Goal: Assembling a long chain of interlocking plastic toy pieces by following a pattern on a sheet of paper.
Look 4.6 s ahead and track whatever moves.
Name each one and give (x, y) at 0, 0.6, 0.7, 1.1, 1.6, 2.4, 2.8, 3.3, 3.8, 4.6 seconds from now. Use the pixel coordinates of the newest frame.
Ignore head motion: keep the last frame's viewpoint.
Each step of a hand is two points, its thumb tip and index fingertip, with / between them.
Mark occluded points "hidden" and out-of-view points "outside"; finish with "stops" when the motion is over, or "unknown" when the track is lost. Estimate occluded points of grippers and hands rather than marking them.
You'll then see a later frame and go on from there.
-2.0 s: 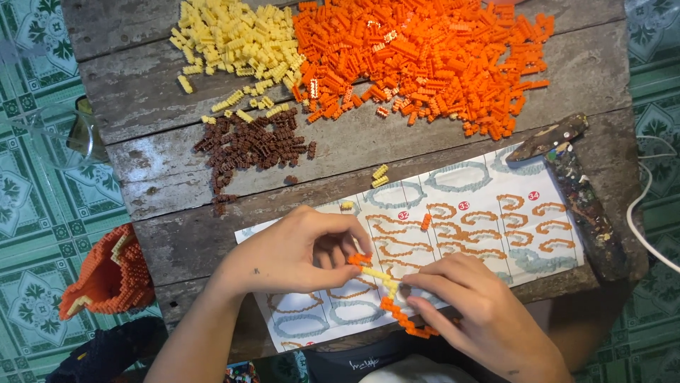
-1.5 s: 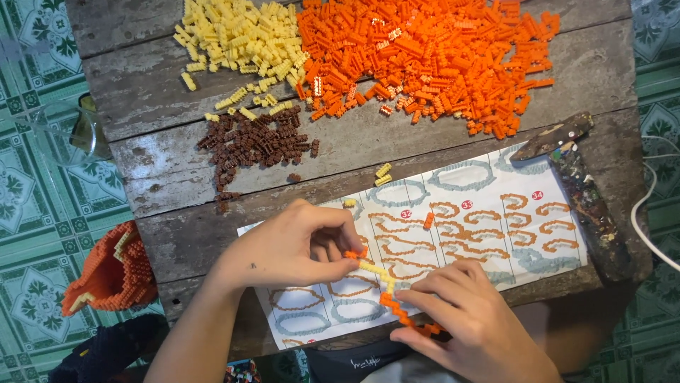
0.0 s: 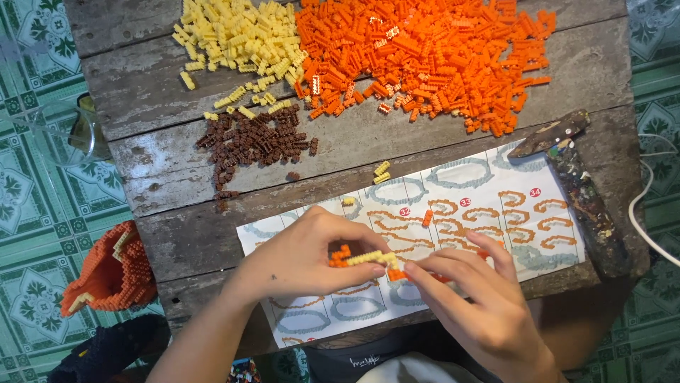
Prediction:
curved orange brick chain: (430, 277) (414, 282) (413, 282) (406, 279) (393, 268) (420, 273) stops
short yellow and orange brick segment: (361, 259) (355, 253) (354, 253) (351, 251) (354, 253) (358, 239) (354, 224) (344, 171) (351, 159) (360, 159)
left hand: (382, 269)/(387, 259) (374, 260)/(374, 267) (373, 261)/(372, 268) (369, 257)/(371, 265) (375, 260)/(376, 263) (376, 244)/(391, 238) (374, 231)/(376, 222) (364, 175)/(363, 165) (372, 163)/(369, 151) (370, 164)/(377, 143)
right hand: (422, 281)/(409, 270) (407, 280)/(386, 273) (404, 282)/(382, 272) (397, 284)/(379, 270) (387, 276)/(394, 279) (396, 262)/(399, 237) (382, 235)/(385, 225) (383, 173)/(373, 163) (383, 160)/(367, 135) (395, 156)/(376, 148)

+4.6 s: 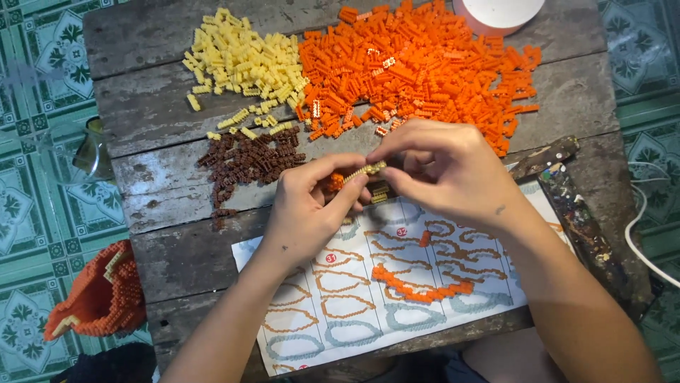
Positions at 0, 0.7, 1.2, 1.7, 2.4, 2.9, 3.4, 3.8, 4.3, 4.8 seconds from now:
short yellow and orange brick segment: (355, 176) (359, 166) (362, 181) (368, 167) (366, 164) (377, 178) (371, 166) (372, 163) (374, 172) (371, 163)
left hand: (365, 181)/(372, 161) (370, 183)/(367, 157) (356, 188)/(372, 169) (367, 181)/(364, 146) (367, 176)/(365, 159) (377, 186)/(379, 175) (370, 179)/(368, 162) (360, 173)/(367, 159) (367, 177)/(372, 170) (363, 171)/(365, 161)
right hand: (388, 173)/(370, 164) (382, 162)/(381, 156) (400, 159)/(385, 149) (385, 171)/(382, 160) (379, 168)/(371, 158) (383, 166)/(382, 156) (381, 167)/(374, 162) (387, 156)/(382, 134) (378, 171)/(376, 164) (375, 172)/(373, 156)

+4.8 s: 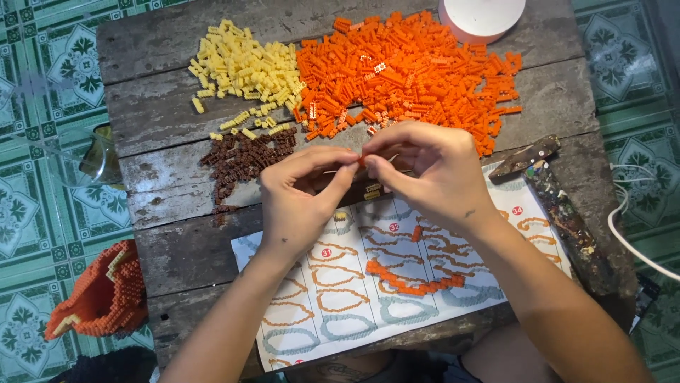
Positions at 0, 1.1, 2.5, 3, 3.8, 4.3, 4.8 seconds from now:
curved orange brick chain: (411, 288) (411, 288) (412, 288) (360, 298) (359, 308) stops
short yellow and orange brick segment: (362, 157) (362, 181) hidden hidden hidden hidden hidden
yellow brick: (372, 195) hidden (371, 195) (367, 179) (369, 237) (363, 246) (358, 256)
left hand: (356, 166)/(358, 156) (354, 181)/(353, 173) (375, 286)/(358, 267) (329, 266)/(330, 266) (354, 263)/(341, 268) (355, 262)/(340, 265) (355, 262)/(346, 265)
right hand: (366, 166)/(365, 151) (376, 187)/(367, 179) (383, 203)/(370, 193) (377, 182)/(377, 175) (382, 246)/(376, 240) (384, 248)/(378, 242) (369, 264)/(371, 257)

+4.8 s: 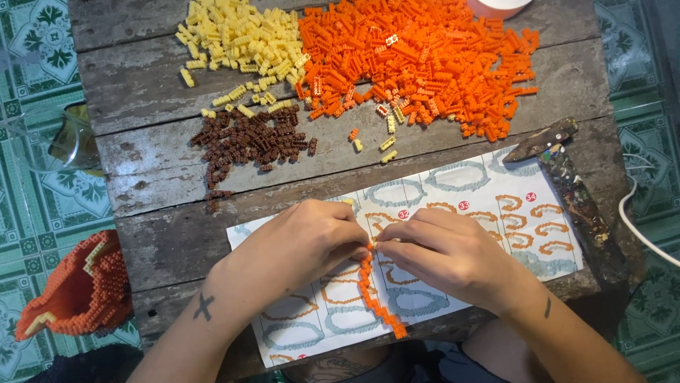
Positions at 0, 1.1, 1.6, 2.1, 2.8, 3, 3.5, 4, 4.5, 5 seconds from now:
curved orange brick chain: (371, 302) (371, 302) (371, 306) (361, 268) (363, 261) (363, 260) (364, 257) (363, 257) (366, 258) (339, 313)
yellow brick: (358, 145) (358, 145) hidden hidden (375, 272) (370, 272) (369, 272) (369, 271) hidden hidden
left hand: (366, 252)/(356, 255) (364, 250)/(348, 253) (374, 274)/(353, 251) (343, 266)/(340, 267) (361, 261)/(347, 262) (355, 258)/(342, 263) (362, 258)/(347, 260) (361, 258)/(351, 259) (360, 258)/(347, 261) (365, 257)/(340, 256)
right hand: (384, 253)/(386, 246) (377, 254)/(390, 250) (363, 148)/(379, 155) (414, 261)/(409, 255) (388, 281)/(391, 280) (385, 282)/(385, 278) (382, 281)/(384, 278) (381, 283)/(382, 274) (382, 287)/(385, 287) (423, 150)/(382, 131)

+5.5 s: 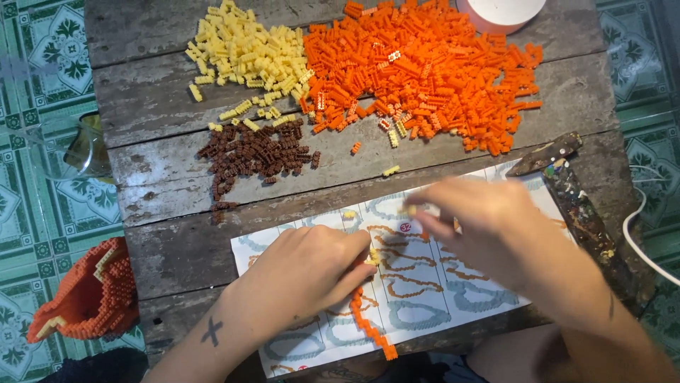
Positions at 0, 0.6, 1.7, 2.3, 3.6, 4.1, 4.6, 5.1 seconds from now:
long yellow brick: (410, 211) (434, 211) hidden hidden (441, 213) stops
left hand: (370, 269)/(341, 265) (369, 269)/(342, 265) (356, 220)/(353, 213) (373, 260)/(359, 257) (373, 264)/(362, 263) (372, 267)/(364, 263) (291, 187)/(298, 178) (235, 122)/(234, 116)
right hand: (412, 222)/(412, 214) (443, 227)/(449, 216) (390, 187)/(384, 177) (407, 242)/(413, 232) (391, 259)/(388, 253) (383, 262)/(391, 251) (417, 270)/(397, 243) (467, 220)/(459, 203)

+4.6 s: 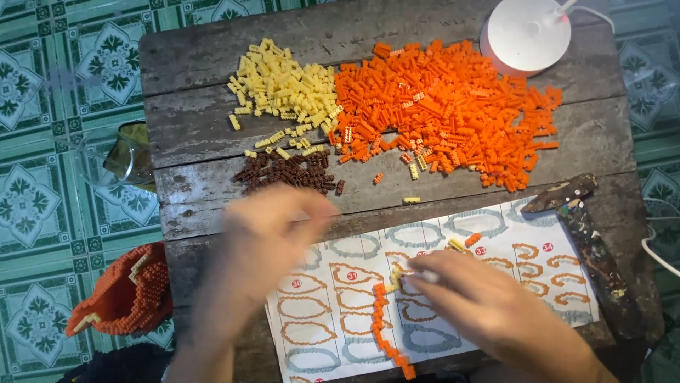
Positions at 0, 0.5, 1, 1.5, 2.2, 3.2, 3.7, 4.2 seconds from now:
long yellow brick: (457, 245) (457, 245) (457, 245) hidden hidden (421, 281) stops
left hand: (320, 216)/(327, 209) (270, 151)/(270, 145) (334, 210)/(341, 202) (381, 249)/(379, 243) (382, 249)/(385, 242) (412, 280)/(422, 273) stops
right hand: (432, 299)/(415, 273) (482, 253)/(475, 237) (480, 238)/(478, 223) (440, 273)/(439, 254) (427, 264)/(424, 258) (426, 286)/(433, 283) stops

